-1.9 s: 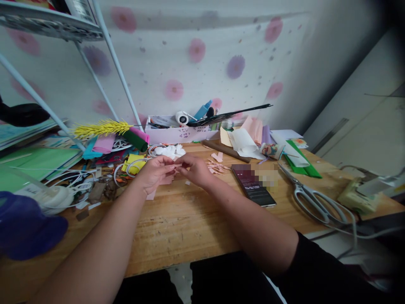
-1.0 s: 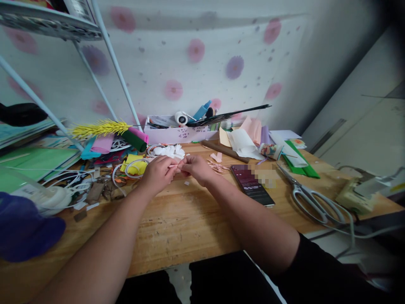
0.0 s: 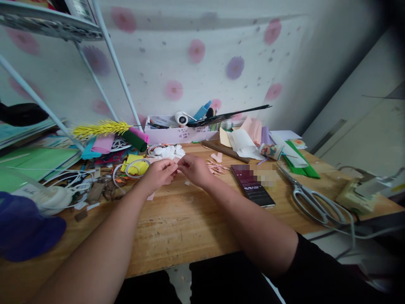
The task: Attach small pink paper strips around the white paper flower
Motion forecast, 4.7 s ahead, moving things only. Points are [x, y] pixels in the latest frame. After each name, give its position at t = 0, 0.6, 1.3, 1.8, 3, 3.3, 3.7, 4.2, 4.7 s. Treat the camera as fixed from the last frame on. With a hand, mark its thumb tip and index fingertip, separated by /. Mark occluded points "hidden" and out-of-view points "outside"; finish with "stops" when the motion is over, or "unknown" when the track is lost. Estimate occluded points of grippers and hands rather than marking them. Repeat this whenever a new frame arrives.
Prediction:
left hand: [178, 167]/[178, 172] [177, 169]/[176, 171] [177, 169]/[175, 172] [177, 168]/[178, 176] [176, 172]/[175, 173] [174, 170]/[174, 172] [177, 174]/[175, 176] [177, 167]/[173, 169] [176, 164]/[174, 162]

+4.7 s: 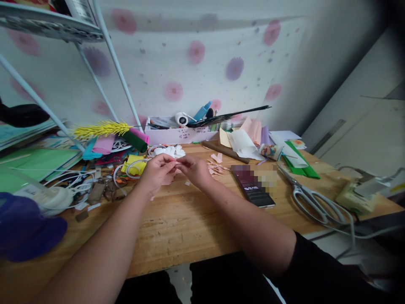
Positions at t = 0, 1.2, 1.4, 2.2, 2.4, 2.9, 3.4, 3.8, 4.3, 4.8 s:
left hand: [177, 164]/[175, 163] [179, 168]/[179, 175] [176, 165]/[177, 174] [177, 168]/[175, 171] [177, 166]/[174, 170] [178, 165]/[179, 173] [179, 168]/[176, 175] [179, 168]/[178, 172] [178, 169]/[174, 172] [177, 166]/[175, 169]
right hand: [177, 166]/[176, 163] [180, 167]/[181, 170] stops

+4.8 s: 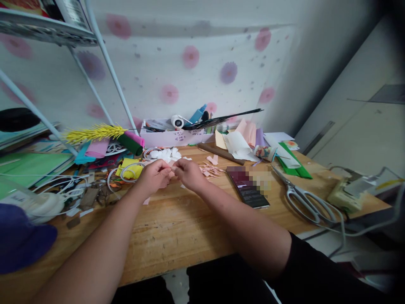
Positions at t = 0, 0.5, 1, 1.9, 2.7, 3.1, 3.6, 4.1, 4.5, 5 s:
thin rolled pink paper strip: [172, 167] [171, 164] [173, 164] [175, 167] [176, 166] [183, 189] [182, 184] [182, 176] [176, 170] [173, 169]
left hand: [172, 169]/[170, 172] [172, 167]/[170, 170] [171, 168]/[174, 166] [175, 171]/[177, 172] [175, 173]/[173, 175] [178, 171]/[178, 178] [178, 180]/[177, 182] [180, 179]/[179, 184] [176, 171]/[175, 178] [173, 170]/[171, 174]
right hand: [173, 168]/[175, 172] [172, 166]/[176, 171] [174, 166]/[177, 170] [177, 167]/[179, 171] [177, 168]/[180, 173] [176, 164]/[181, 173] [189, 189]/[191, 187] [186, 185]/[187, 185] [177, 171]/[176, 172] [175, 169]/[175, 168]

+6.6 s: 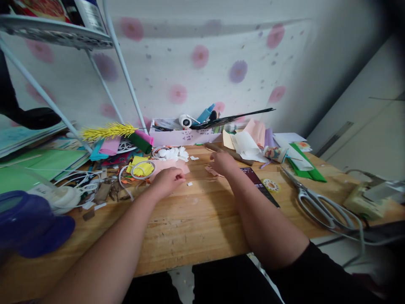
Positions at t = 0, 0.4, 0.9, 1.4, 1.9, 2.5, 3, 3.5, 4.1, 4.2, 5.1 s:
tiny white paper scrap: [189, 183] [188, 183] [185, 166] hidden hidden hidden hidden hidden hidden hidden hidden
small pink paper piece: [218, 159] [218, 159] [218, 159] hidden hidden [206, 147] [206, 145] [180, 168] [213, 153] [213, 154] [216, 156]
left hand: [185, 180]/[184, 181] [180, 175]/[179, 177] [188, 169]/[185, 171] [177, 166]/[177, 166] [176, 165]/[176, 163] [177, 166]/[179, 167] [177, 165]/[179, 167] [184, 172]/[181, 175] [182, 165]/[180, 167] [182, 165]/[180, 166] [181, 163]/[179, 163]
right hand: [212, 163]/[212, 161] [192, 184]/[187, 186] [187, 170]/[184, 165] [217, 156]/[217, 156] [217, 157]/[218, 157] [211, 150]/[213, 152] [207, 146]/[208, 153] [184, 173]/[184, 172] [215, 151]/[213, 151] [216, 152]/[215, 149] [180, 163]/[183, 165]

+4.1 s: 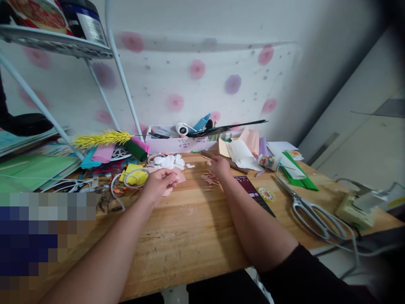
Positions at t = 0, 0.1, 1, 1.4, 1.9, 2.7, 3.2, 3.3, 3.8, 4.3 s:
left hand: [178, 175]/[176, 176] [178, 175]/[176, 176] [177, 173]/[175, 173] [176, 173]/[176, 175] [178, 175]/[180, 176] [174, 173]/[174, 176] [173, 171]/[176, 173] [170, 169]/[172, 172] stops
right hand: [212, 160]/[210, 159] [212, 161]/[211, 158] [176, 172]/[179, 175] [177, 172]/[175, 171] [178, 171]/[178, 172] [175, 174]/[171, 168] [199, 155]/[199, 164] [204, 153]/[206, 164] [193, 165]/[192, 165] [191, 163]/[190, 162]

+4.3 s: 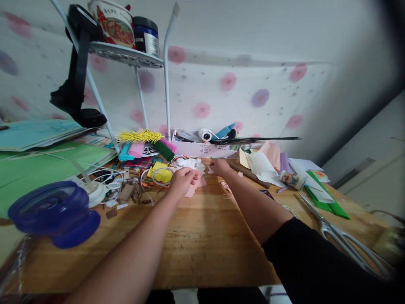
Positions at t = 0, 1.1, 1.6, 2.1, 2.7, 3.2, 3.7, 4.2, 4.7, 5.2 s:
small white paper piece: [211, 170] [209, 176] [206, 178] [220, 206] stops
small white paper piece: hidden [207, 177] [206, 179] [210, 184] [209, 199] stops
left hand: [196, 172]/[198, 175] [209, 180]/[205, 182] [205, 177]/[202, 181] [210, 189]/[206, 192] [208, 179]/[207, 182] [207, 180]/[208, 180] [204, 175]/[209, 177] [205, 175]/[209, 179] [197, 170]/[197, 172] [191, 177]/[191, 176]
right hand: [212, 168]/[211, 168] [209, 176]/[208, 173] [205, 179]/[203, 178] [212, 174]/[213, 177] [208, 180]/[208, 176] [206, 176]/[205, 178] [206, 176]/[206, 178] [208, 176]/[205, 178] [207, 174]/[208, 177] [221, 166]/[220, 174]

